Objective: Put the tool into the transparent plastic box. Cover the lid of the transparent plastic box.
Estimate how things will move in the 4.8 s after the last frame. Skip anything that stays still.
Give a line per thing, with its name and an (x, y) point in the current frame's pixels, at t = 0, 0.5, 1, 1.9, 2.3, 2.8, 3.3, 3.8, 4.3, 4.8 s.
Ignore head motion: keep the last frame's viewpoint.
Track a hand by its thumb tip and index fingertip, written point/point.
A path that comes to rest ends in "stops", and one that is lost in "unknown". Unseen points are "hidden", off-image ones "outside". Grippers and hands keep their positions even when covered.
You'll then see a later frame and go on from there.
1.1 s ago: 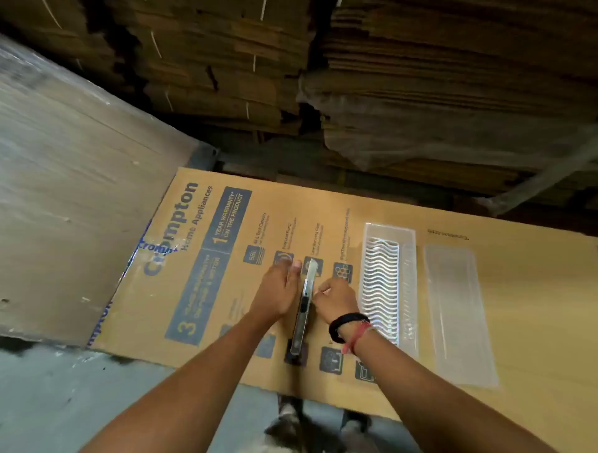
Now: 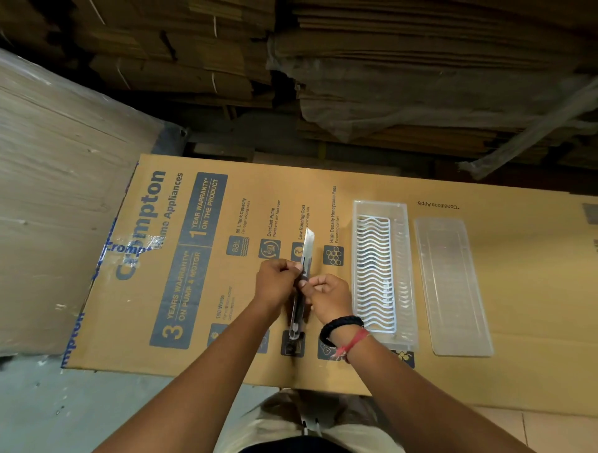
silver utility knife: (301, 284) (339, 268) (369, 286) (376, 266) (370, 266) stops
transparent plastic lid: (452, 284) (452, 284) (452, 284) (452, 284) (452, 284) (450, 281) (456, 285) (396, 270) (383, 274) (381, 274)
left hand: (298, 267)/(303, 273) (333, 233)/(337, 246) (368, 269)/(372, 265) (376, 270)/(368, 257) (359, 274)/(356, 266) (353, 272)/(355, 268) (355, 268)/(350, 269) (349, 254)/(356, 275) (358, 274)/(358, 283) (353, 273)/(354, 283)
right hand: (298, 283)/(304, 286) (340, 283)/(343, 268) (374, 316)/(377, 289) (380, 271)/(386, 269) (379, 266)/(374, 263) (428, 297)/(459, 278) (430, 290)/(459, 276) (368, 276)/(404, 255) (356, 278)/(391, 256) (411, 339)/(411, 341)

